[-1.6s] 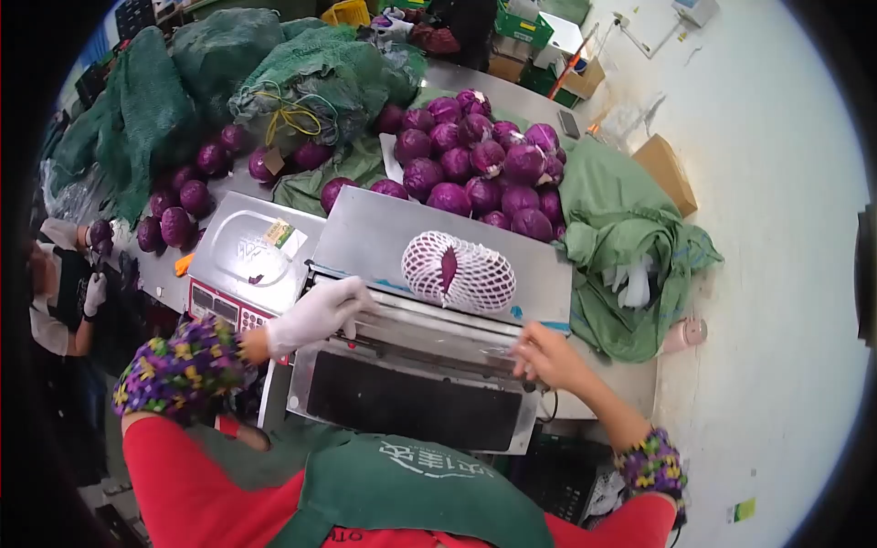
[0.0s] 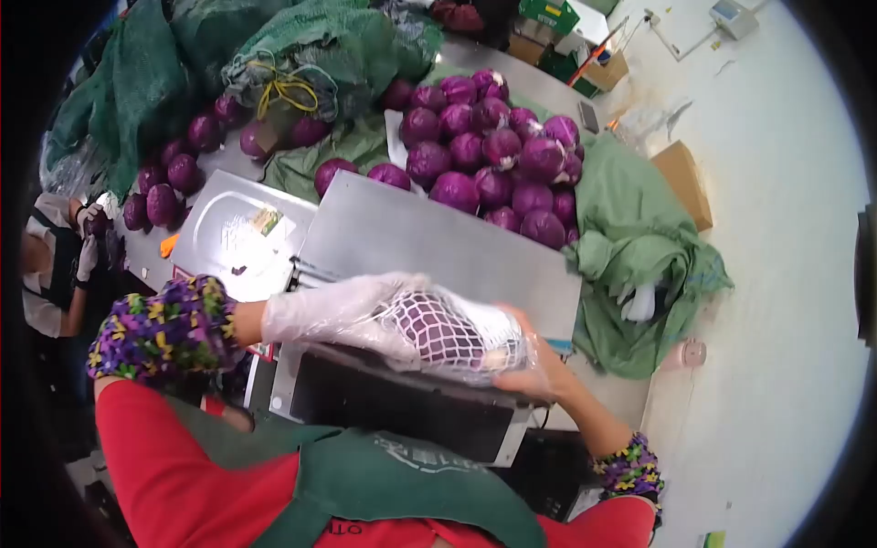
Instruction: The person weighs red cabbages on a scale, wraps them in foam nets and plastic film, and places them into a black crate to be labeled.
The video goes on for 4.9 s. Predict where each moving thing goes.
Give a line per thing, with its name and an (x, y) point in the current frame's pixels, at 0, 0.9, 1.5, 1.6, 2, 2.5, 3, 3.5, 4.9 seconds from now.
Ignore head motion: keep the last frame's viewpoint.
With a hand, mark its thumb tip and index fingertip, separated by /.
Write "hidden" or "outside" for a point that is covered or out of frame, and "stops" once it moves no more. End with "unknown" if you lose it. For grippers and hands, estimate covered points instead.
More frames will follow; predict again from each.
pair of red cabbages in white foam net: (452, 333) (396, 431) (412, 460) (413, 457) (392, 540) (448, 513) outside outside hidden
sheet of clear plastic film: (438, 336) (390, 427) (412, 460) (413, 457) (392, 540) (446, 511) outside outside hidden
left hand: (415, 342)/(433, 297) (308, 428)/(312, 429) (384, 465)/(391, 456) (389, 468)/(397, 455) (420, 526)/(436, 495) (422, 485)/(457, 451) outside outside/(564, 546) (188, 169)/(187, 146)
right hand: (489, 382)/(495, 309) (486, 445)/(470, 449) (437, 463)/(434, 462) (433, 465)/(430, 464) (397, 492)/(376, 482) (484, 520)/(448, 504) outside outside (538, 382)/(564, 358)

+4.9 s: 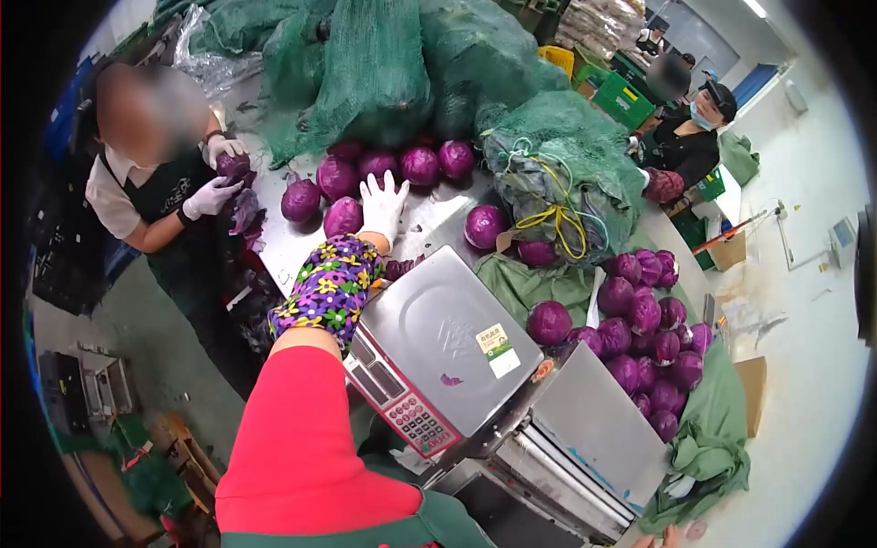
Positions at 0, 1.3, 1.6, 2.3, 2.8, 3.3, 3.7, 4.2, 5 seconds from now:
red cabbage: (300, 200) (551, 466) (596, 471) (622, 455) (627, 469) (644, 482) stops
red cabbage: hidden (298, 194) (382, 255) (633, 461) (634, 454) (629, 460) stops
white foam net sleeve: hidden hidden hidden hidden hidden (648, 538) outside outside outside
left hand: (394, 204)/(405, 179) (313, 197)/(292, 176) (384, 245)/(382, 216) (642, 486)/(670, 457) (630, 508)/(659, 479) (647, 524)/(638, 523) (624, 546)/(616, 545) (627, 542)/(633, 527) (627, 531)/(627, 530)
right hand: (651, 538)/(670, 528) (601, 465)/(558, 439) (633, 484)/(609, 451) (640, 476)/(656, 452) (683, 468)/(686, 463) outside (645, 547)/(635, 545) outside/(621, 543) (640, 533)/(630, 535)

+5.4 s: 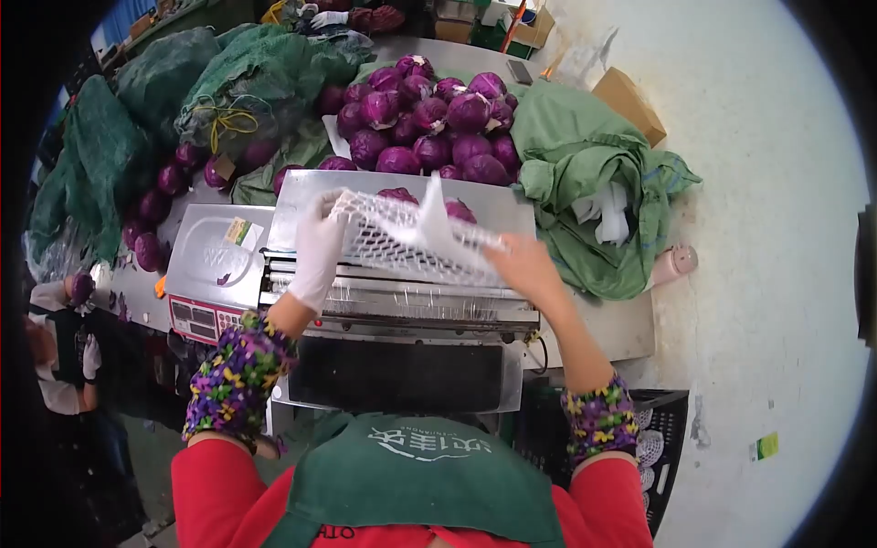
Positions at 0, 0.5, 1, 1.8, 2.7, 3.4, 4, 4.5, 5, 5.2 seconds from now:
red cabbage: (455, 222) (454, 236) (458, 409) (448, 404) (440, 231) (440, 205) (433, 228) (433, 228) (444, 223) (442, 245)
red cabbage: (395, 212) (389, 230) (371, 386) (374, 401) (386, 221) (389, 200) (377, 220) (377, 220) (382, 214) (382, 240)
white foam net sleeve: (422, 236) (423, 223) (417, 393) (411, 399) (414, 227) (414, 200) (406, 223) (406, 223) (412, 216) (412, 241)
sheet of clear plastic film: hidden hidden hidden hidden hidden hidden (398, 292) (403, 233) (413, 221) (407, 245)
left hand: (348, 198)/(344, 192) (359, 193)/(385, 199) (371, 352)/(395, 357) (369, 414)/(376, 370) (405, 182)/(399, 178) (389, 199)/(378, 168) (263, 289)/(289, 267) (292, 209)/(319, 185) (367, 216)/(366, 185) (356, 219)/(366, 242)
right hand: (483, 250)/(492, 251) (480, 204)/(451, 215) (452, 350)/(421, 356) (468, 411)/(462, 356) (440, 206)/(432, 189) (450, 234)/(468, 190) (527, 298)/(509, 280) (527, 216)/(529, 200) (452, 237)/(460, 183) (460, 210)/(445, 236)

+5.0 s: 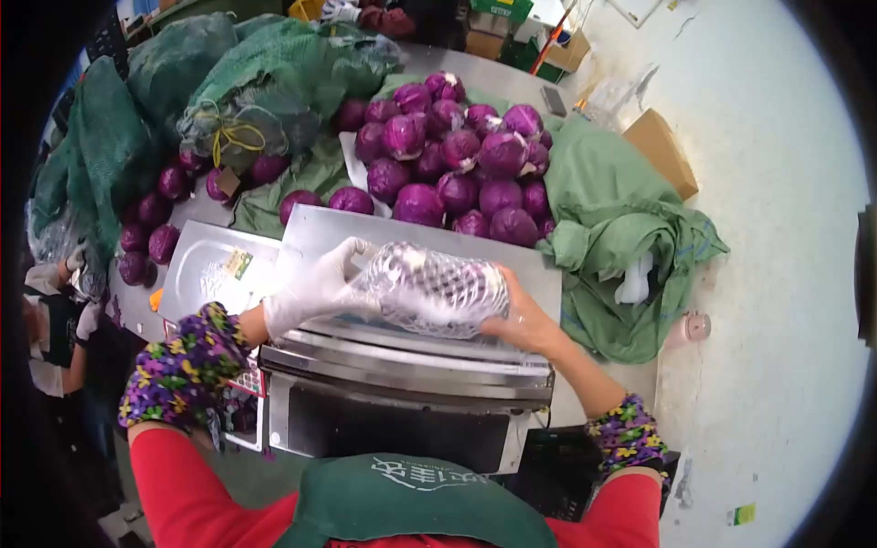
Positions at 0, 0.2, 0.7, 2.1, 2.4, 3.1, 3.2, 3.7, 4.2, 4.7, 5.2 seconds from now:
red cabbage: (469, 297) (462, 312) (469, 295) (454, 475) (444, 528) outside outside outside outside hidden hidden
red cabbage: (401, 284) (397, 303) (399, 285) (394, 472) (368, 521) outside outside outside outside hidden hidden
white foam net sleeve: (434, 289) (430, 307) (434, 291) (425, 474) (408, 526) outside outside outside outside hidden hidden
sheet of clear plastic film: (434, 292) (424, 310) (432, 295) (425, 474) (407, 525) outside outside outside outside hidden hidden
left hand: (385, 293)/(385, 247) (371, 279)/(379, 299) (381, 305)/(401, 245) (386, 465)/(390, 466) (398, 476)/(398, 470) outside/(495, 512) outside/(542, 540) outside outside outside/(546, 532) (383, 212)/(376, 169)
right hand: (476, 317)/(492, 255) (489, 289)/(467, 306) (474, 328)/(485, 270) (452, 483)/(449, 468) (427, 503)/(432, 506) outside outside outside outside (612, 524)/(619, 514) (571, 455)/(578, 441)

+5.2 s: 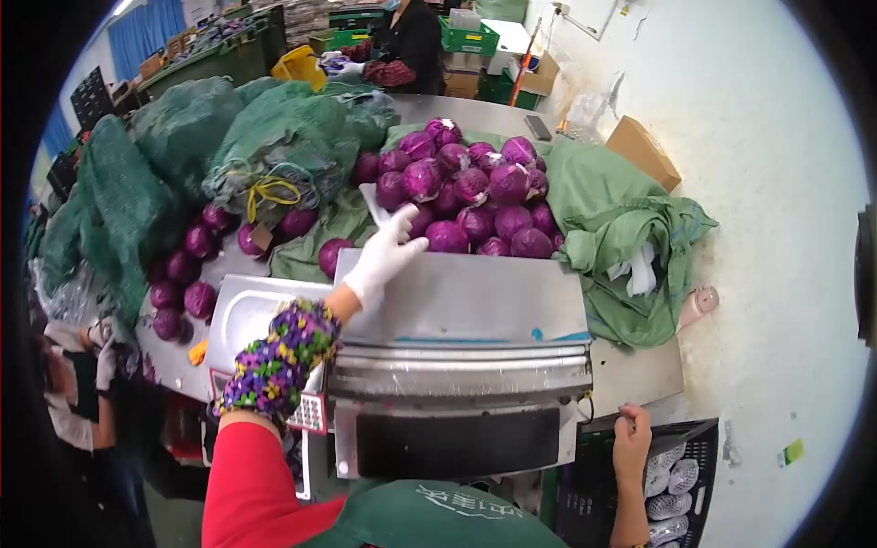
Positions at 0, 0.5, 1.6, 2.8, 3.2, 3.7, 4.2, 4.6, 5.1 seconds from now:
red cabbage: (422, 179) (423, 173) (454, 307) (443, 311) (443, 311) (443, 311) (443, 311) (437, 311) (437, 474)
red cabbage: (473, 185) (473, 178) (503, 305) (503, 315) (503, 315) (503, 315) (503, 315) (503, 310) (520, 463)
white foam net sleeve: hidden hidden hidden (593, 385) (560, 435) (475, 456) (477, 356) (471, 302) (479, 470)
left hand: (425, 244)/(411, 209) (439, 192)/(419, 154) (476, 326)/(489, 260) (587, 389)/(580, 370) (518, 403)/(498, 363) (495, 390)/(490, 387) (409, 332)/(401, 320) (418, 286)/(421, 294) (430, 419)/(466, 416)
right hand: (621, 424)/(623, 411) (463, 169)/(466, 143) (503, 308)/(514, 283) (628, 368)/(617, 353) (548, 399)/(542, 405) (517, 400)/(504, 384) (540, 360)/(545, 351) (522, 282)/(504, 301) (522, 407)/(484, 429)

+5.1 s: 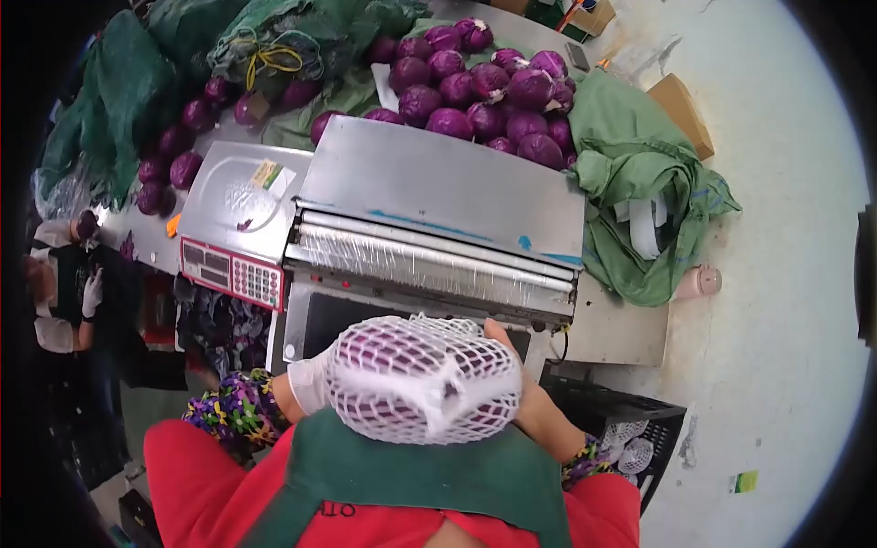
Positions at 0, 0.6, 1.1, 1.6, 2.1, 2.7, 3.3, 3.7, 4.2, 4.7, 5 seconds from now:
red cabbage: (377, 373) (410, 251) (422, 192) (419, 190) (423, 186) (425, 186) (394, 273) (385, 345) (397, 389) (399, 410) (363, 433)
red cabbage: (473, 384) (500, 259) (484, 210) (486, 211) (486, 205) (489, 207) (478, 295) (448, 360) (468, 393) (471, 418) (441, 446)
white foam net sleeve: (425, 379) (455, 256) (452, 199) (451, 198) (454, 193) (457, 192) (433, 279) (416, 352) (431, 391) (433, 415) (400, 442)
sheet of clear plastic film: hidden hidden hidden (433, 265) (454, 191) (456, 193) (428, 278) (416, 345) (419, 391) (433, 415) (399, 443)
left hand: (377, 302)/(421, 309) (412, 318)/(381, 204) (417, 173)/(421, 147) (356, 244)/(368, 242) (383, 177)/(424, 147) (387, 155)/(386, 114) (395, 266)/(418, 233) (357, 336)/(369, 343) (299, 349)/(310, 363) (403, 404)/(418, 391) (398, 382)/(411, 370)
right hand: (489, 317)/(440, 332) (550, 255)/(528, 225) (514, 204)/(504, 186) (512, 282)/(508, 276) (518, 206)/(506, 176) (524, 214)/(541, 167) (498, 308)/(484, 265) (502, 340)/(461, 360) (546, 383)/(546, 401) (434, 395)/(437, 398) (453, 429)/(432, 409)

